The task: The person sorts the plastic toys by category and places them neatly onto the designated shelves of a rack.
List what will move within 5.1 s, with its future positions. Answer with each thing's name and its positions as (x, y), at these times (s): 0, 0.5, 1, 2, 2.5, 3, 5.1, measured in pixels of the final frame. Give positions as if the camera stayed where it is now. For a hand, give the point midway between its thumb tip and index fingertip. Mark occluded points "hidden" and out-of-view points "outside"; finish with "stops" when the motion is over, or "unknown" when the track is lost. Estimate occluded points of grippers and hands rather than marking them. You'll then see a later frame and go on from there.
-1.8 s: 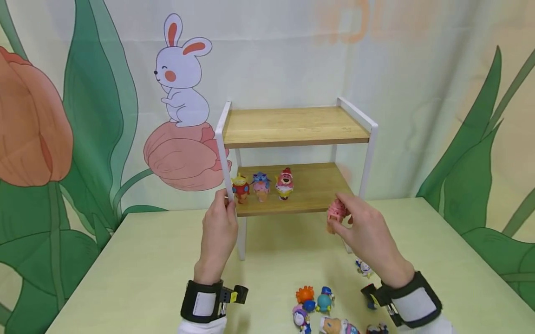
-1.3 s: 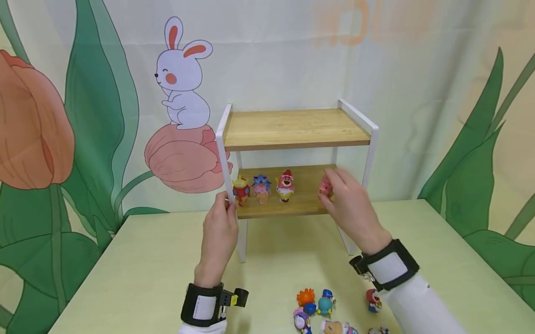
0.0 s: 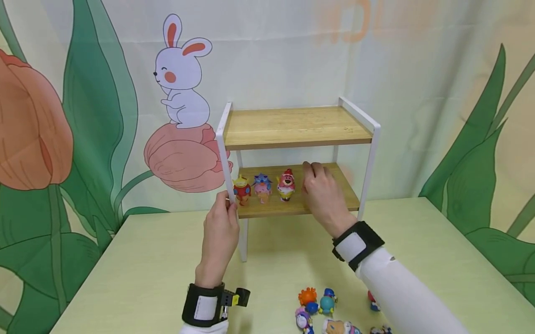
blue ice-cream cone toy with red hat: (343, 328) (343, 328) (343, 328) (343, 328) (343, 328) (343, 328) (342, 317)
right hand: (296, 173) (295, 175) (295, 176) (326, 197) (332, 226) (331, 280) (327, 301)

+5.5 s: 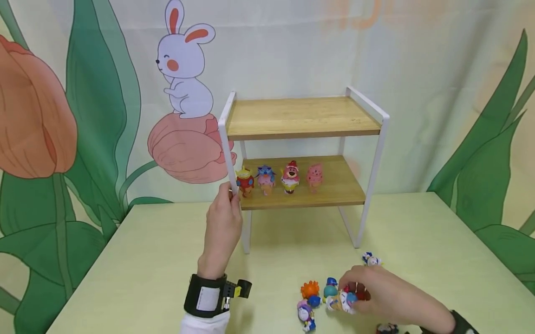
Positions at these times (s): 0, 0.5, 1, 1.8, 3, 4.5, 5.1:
blue ice-cream cone toy with red hat: (345, 300) (348, 282) (351, 230) (342, 177) stops
right hand: (328, 284) (331, 266) (336, 221) (328, 175) (323, 172) (324, 178) (373, 206)

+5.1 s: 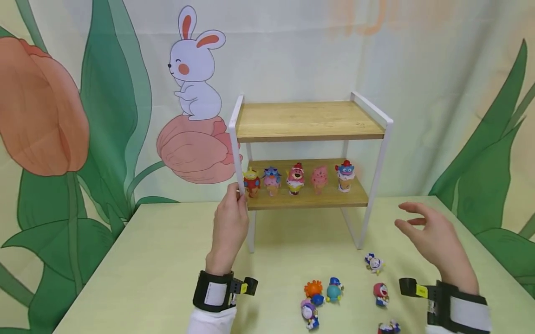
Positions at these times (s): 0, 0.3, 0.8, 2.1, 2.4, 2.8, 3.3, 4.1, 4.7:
white and blue figurine with yellow horns: (374, 263) (374, 263) (374, 263) (379, 247) (383, 239) (383, 236) (382, 230) (362, 186) (280, 126)
right hand: (375, 208) (368, 231) (363, 244) (361, 238) (363, 232) (364, 228) (360, 222) (343, 182) (268, 132)

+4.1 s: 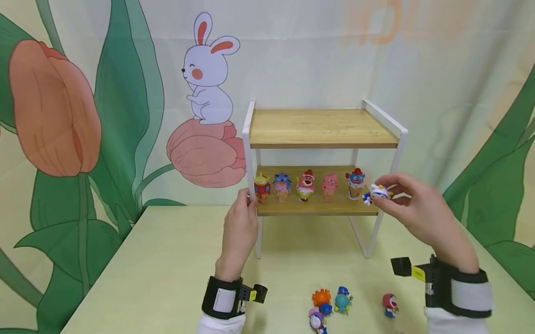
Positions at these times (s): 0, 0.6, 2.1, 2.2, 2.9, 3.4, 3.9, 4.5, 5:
white and blue figurine with yellow horns: (376, 194) (295, 132) (260, 123) stops
right hand: (355, 190) (282, 137) (252, 124) (250, 119) (271, 117) (303, 149) (343, 201) (333, 228) (307, 270)

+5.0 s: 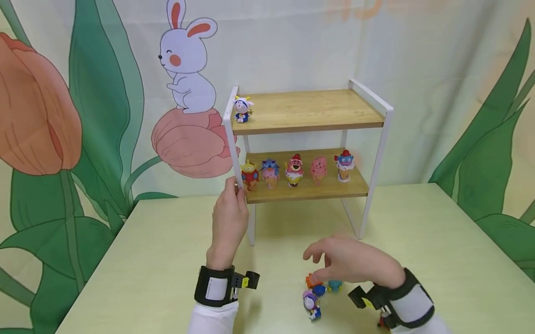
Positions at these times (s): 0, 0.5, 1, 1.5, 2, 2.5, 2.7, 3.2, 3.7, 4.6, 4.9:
purple-hooded figurine: (311, 304) (311, 304) (313, 310) (309, 306) (304, 282) (291, 195) (284, 156) (268, 102) (268, 107) stops
right hand: (296, 259) (291, 280) (294, 287) (295, 286) (287, 267) (278, 191) (272, 155) (258, 106) (255, 112) (253, 108) (252, 106)

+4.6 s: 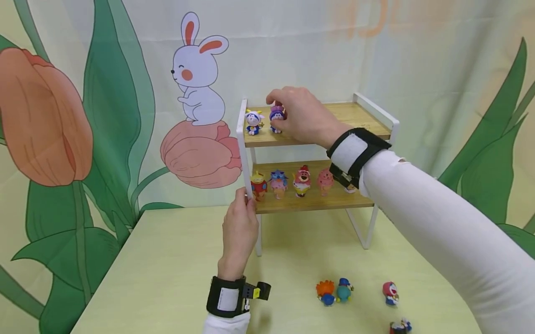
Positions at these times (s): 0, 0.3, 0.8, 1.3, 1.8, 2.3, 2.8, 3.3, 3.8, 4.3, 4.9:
red-hooded figurine: (390, 293) (390, 293) (390, 293) (390, 293) (390, 293) (390, 293) (390, 293) (390, 293) (379, 290) (373, 271) (377, 259)
right hand: (263, 120) (262, 118) (280, 126) (320, 161) (366, 203) (369, 232) (364, 258) (360, 270) (358, 270) (355, 260) (353, 247)

